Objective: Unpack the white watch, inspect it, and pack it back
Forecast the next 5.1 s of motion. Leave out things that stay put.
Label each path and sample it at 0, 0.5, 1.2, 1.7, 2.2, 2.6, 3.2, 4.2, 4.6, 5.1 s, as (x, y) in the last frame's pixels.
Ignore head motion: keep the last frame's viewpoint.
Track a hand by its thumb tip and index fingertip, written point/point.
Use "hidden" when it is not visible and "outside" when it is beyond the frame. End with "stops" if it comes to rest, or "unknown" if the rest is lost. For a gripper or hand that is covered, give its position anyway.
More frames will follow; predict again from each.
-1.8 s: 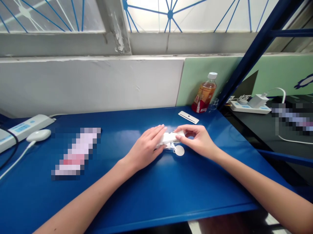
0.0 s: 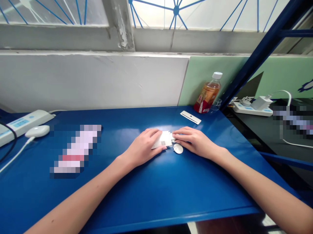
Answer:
white wristwatch: (173, 138) (174, 137) (172, 137) hidden hidden hidden hidden hidden hidden (180, 140)
clear plastic pouch with white card and round tag: (163, 140) (163, 140) (164, 141) (165, 140) (165, 141) (165, 141) (166, 141) (170, 143) (170, 140) (178, 143)
left hand: (166, 147)/(164, 134) (166, 147)/(164, 135) (166, 147)/(165, 136) (166, 148)/(168, 133) (167, 150)/(166, 132) (167, 151)/(165, 132) (165, 148)/(166, 133) (168, 151)/(172, 135) (165, 148)/(169, 131) (164, 142)/(166, 124)
right hand: (178, 141)/(171, 140) (186, 143)/(173, 142) (184, 146)/(169, 135) (182, 146)/(170, 130) (180, 139)/(173, 132) (176, 149)/(168, 136) (170, 155)/(168, 136) (181, 137)/(173, 136) (186, 136)/(182, 137) (186, 125)/(185, 130)

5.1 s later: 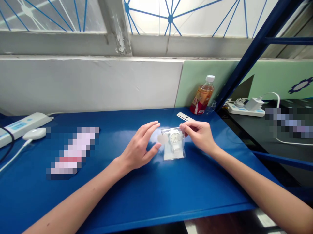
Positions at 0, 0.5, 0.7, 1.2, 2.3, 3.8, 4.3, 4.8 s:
white wristwatch: (175, 140) (170, 144) (167, 141) stops
clear plastic pouch with white card and round tag: (173, 144) (172, 150) (168, 147) (167, 147) (168, 146) (164, 144) stops
left hand: (159, 143)/(161, 125) (167, 166)/(167, 136) (163, 160)/(163, 132) (165, 163)/(162, 132) (166, 163)/(161, 132) (156, 151)/(161, 136) (158, 151)/(159, 135) (160, 155)/(157, 134)
right hand: (180, 126)/(180, 131) (176, 136)/(172, 134) (175, 153)/(168, 132) (177, 160)/(170, 130) (178, 160)/(171, 130) (175, 146)/(168, 132) (176, 152)/(169, 131) (176, 152)/(170, 130)

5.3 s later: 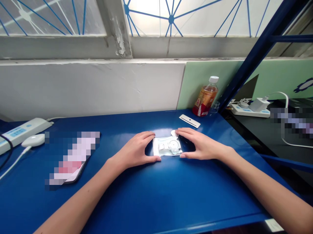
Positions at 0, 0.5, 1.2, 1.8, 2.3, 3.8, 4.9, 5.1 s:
left hand: (161, 161)/(158, 137) (161, 160)/(158, 137) (160, 154)/(161, 138) (162, 152)/(163, 131) (164, 160)/(161, 138) (167, 158)/(165, 139) stops
right hand: (182, 158)/(174, 133) (181, 157)/(174, 133) (183, 157)/(173, 142) (180, 140)/(179, 136) (180, 155)/(172, 136) (174, 153)/(169, 140) (185, 145)/(168, 142) (186, 145)/(170, 141)

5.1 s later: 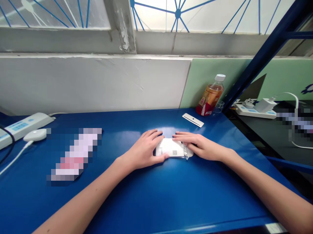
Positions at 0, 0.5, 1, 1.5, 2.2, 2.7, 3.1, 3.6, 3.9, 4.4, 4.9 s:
white wristwatch: hidden hidden hidden (180, 140) (183, 142) (185, 139) (184, 139) (193, 127) (198, 130) (195, 130) (202, 132)
clear plastic pouch with white card and round tag: (171, 148) (168, 147) (168, 145) (166, 144) (166, 143) (165, 142) (164, 142) (164, 142) (166, 143) (166, 147) (157, 139)
left hand: (168, 156)/(166, 138) (163, 156)/(165, 136) (170, 153)/(165, 139) (169, 152)/(164, 138) (168, 152)/(162, 134) (166, 152)/(161, 134) (166, 151)/(162, 134) (166, 151)/(162, 133) (168, 153)/(164, 135) (170, 156)/(166, 136) (184, 149)/(185, 136)
right hand: (189, 144)/(173, 140) (186, 143)/(178, 144) (180, 152)/(174, 143) (185, 144)/(179, 140) (183, 148)/(178, 140) (187, 145)/(179, 137) (183, 142)/(179, 138) (192, 127)/(191, 124) (190, 131)/(192, 132) (196, 120)/(192, 118) (203, 120)/(191, 113)

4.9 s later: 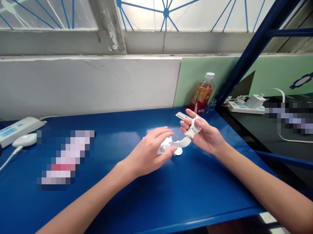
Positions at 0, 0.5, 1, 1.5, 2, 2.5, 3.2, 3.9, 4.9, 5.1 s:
white wristwatch: (192, 131) (185, 131) (167, 126) (162, 125) (163, 125) (163, 125) (159, 118) (163, 115) (163, 119) (161, 119)
left hand: (175, 149)/(176, 136) (178, 151)/(175, 158) (170, 135)/(179, 144) (166, 134)/(174, 141) (168, 136)/(178, 144) (168, 136)/(176, 144) (164, 132)/(175, 139) (167, 133)/(177, 137) stops
right hand: (193, 119)/(183, 112) (190, 124)/(175, 120) (165, 106)/(152, 111) (163, 112)/(146, 114) (166, 111)/(148, 115) (166, 112)/(147, 116) (160, 103)/(142, 108) (166, 99)/(148, 105) (159, 104)/(152, 107) (160, 106)/(145, 109)

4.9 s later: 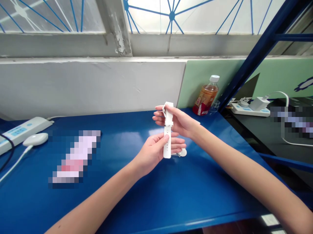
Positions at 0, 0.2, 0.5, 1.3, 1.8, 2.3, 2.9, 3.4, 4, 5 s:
white wristwatch: (168, 120) (167, 121) (168, 120) (168, 121) (168, 122) (168, 122) (168, 122) (173, 112) (173, 116) (170, 128)
left hand: (173, 134)/(180, 136) (174, 136)/(181, 137) (174, 136)/(180, 137) (170, 135)/(181, 137) (171, 136)/(180, 135) (172, 135)/(180, 135) (172, 136)/(180, 135) (150, 122)/(170, 126) (149, 121)/(168, 125) (175, 138)/(178, 137)
right hand: (165, 105)/(158, 109) (165, 108)/(151, 111) (167, 106)/(153, 110) (170, 102)/(153, 110) (170, 102)/(153, 111) (170, 103)/(153, 111) (170, 108)/(153, 113) (179, 97)/(178, 98) (174, 100)/(167, 103) (166, 120)/(156, 110)

